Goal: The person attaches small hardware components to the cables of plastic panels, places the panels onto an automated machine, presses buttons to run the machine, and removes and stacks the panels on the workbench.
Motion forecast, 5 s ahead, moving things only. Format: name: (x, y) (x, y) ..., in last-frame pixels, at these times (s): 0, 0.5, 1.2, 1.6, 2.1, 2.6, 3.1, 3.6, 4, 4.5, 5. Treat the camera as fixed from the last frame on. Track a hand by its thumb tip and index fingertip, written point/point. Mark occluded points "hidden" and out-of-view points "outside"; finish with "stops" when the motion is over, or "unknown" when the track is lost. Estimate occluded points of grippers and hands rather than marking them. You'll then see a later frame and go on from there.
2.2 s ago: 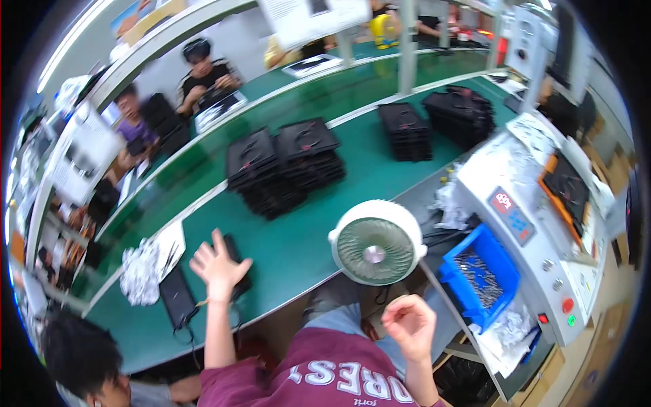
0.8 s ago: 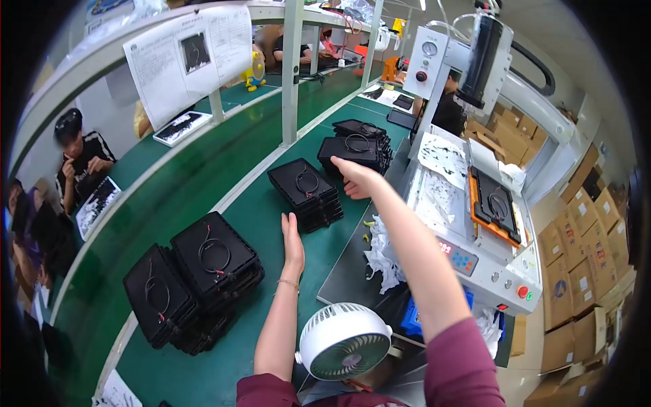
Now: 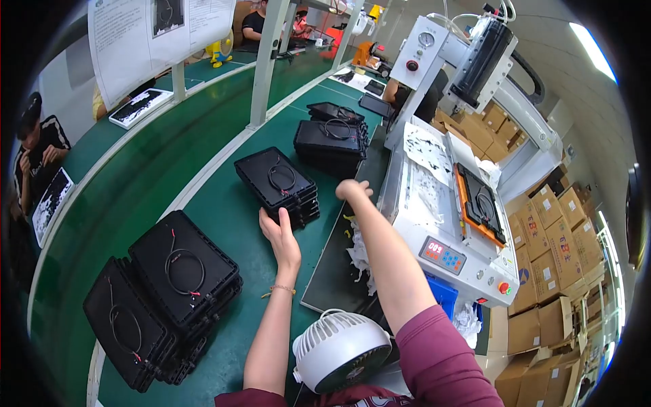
small clear plastic bag: hidden hidden hidden hidden hidden outside outside (450, 132) (439, 126) (448, 123) (448, 126)
left hand: (280, 210)/(264, 205) (280, 209)/(265, 204) (288, 202)/(277, 202) (314, 262)/(285, 252) unknown
right hand: (341, 197)/(350, 189) (337, 197)/(343, 190) (333, 205)/(331, 199) (462, 289)/(448, 258) (492, 367)/(495, 363) (467, 383)/(470, 379) (494, 303)/(502, 285) (491, 290)/(490, 289) (486, 288)/(488, 284) stops

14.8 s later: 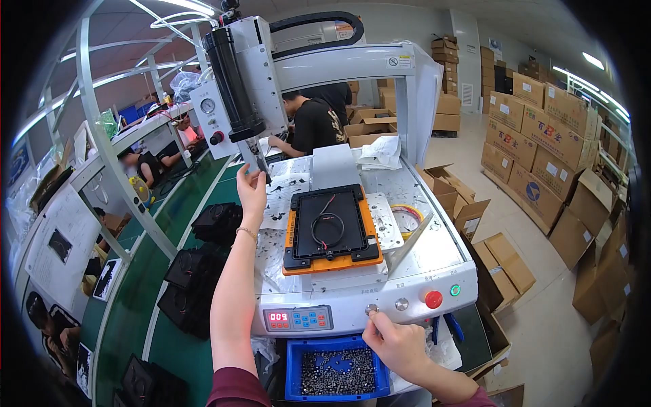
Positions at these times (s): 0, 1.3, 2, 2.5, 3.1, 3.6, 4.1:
small clear plastic bag: (267, 176) (266, 177) (266, 177) (267, 177) (264, 178) (227, 173) (87, 385)
left hand: (263, 174)/(250, 164) (263, 175)/(250, 165) (264, 175)/(251, 165) (264, 176)/(252, 166) (263, 177)/(250, 168) (233, 179)/(222, 172) (99, 398)/(82, 387)
right hand: (371, 323)/(374, 320) (371, 323)/(373, 319) (371, 324)/(373, 319) (371, 330)/(369, 321) (370, 337)/(369, 329) (375, 337)/(376, 329) (384, 341)/(386, 329)

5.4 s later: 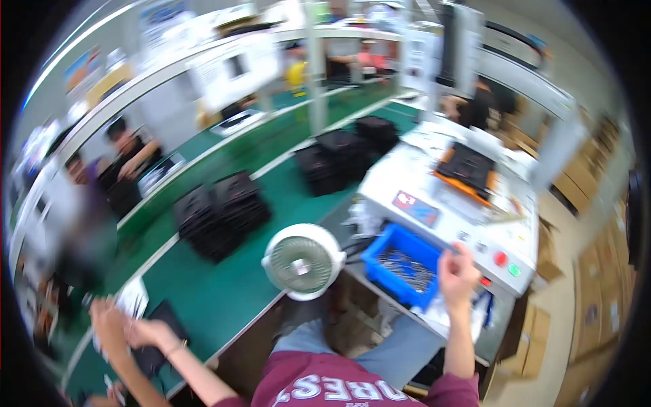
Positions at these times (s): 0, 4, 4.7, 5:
black panel with coiled cable: hidden (301, 146) (317, 171) (316, 169)
left hand: (128, 315)/(129, 321) (291, 147)/(291, 147) (291, 171)/(306, 167) (299, 174)/(312, 168)
right hand: (448, 253)/(455, 245) outside (390, 262)/(392, 257) (395, 248)/(395, 238)

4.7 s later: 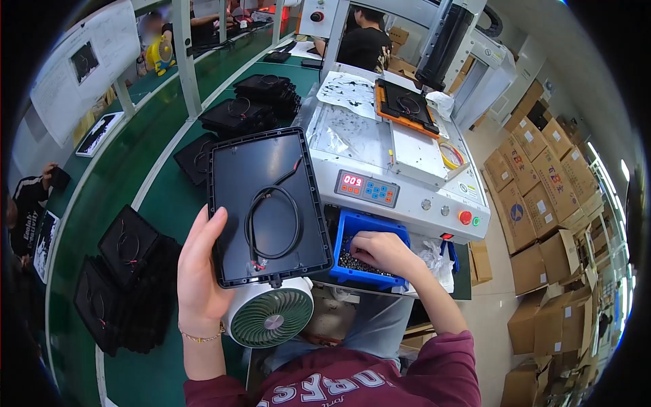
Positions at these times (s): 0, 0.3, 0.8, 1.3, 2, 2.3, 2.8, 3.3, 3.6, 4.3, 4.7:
black panel with coiled cable: (267, 208) (271, 209) (288, 227) (273, 226) (255, 224) (204, 198) (134, 219) (121, 244) stops
black panel with coiled cable: (194, 158) (194, 158) (194, 158) (194, 158) (194, 158) (194, 158) (194, 158) (194, 158) (194, 158) (205, 157) (176, 161)
small metal nut: hidden (364, 243) (325, 293) (301, 278) (299, 280) (252, 241) hidden hidden hidden hidden hidden
left hand: (213, 214)/(229, 194) (229, 215)/(241, 192) (271, 242)/(266, 214) (253, 236)/(259, 214) (235, 231)/(240, 210) (185, 205)/(190, 188) (44, 319)/(37, 296) (42, 315)/(38, 292) (184, 208)/(196, 192) (196, 168)/(191, 172) (183, 184)/(177, 173)
right hand: (358, 256)/(357, 250) (371, 247)/(368, 237) (344, 297)/(332, 287) (334, 296)/(308, 271) (317, 260)/(339, 190) (261, 186)/(262, 150) (156, 202)/(152, 190) (140, 227)/(138, 209) (212, 185)/(214, 172) (367, 260)/(367, 254) (365, 260)/(365, 256)

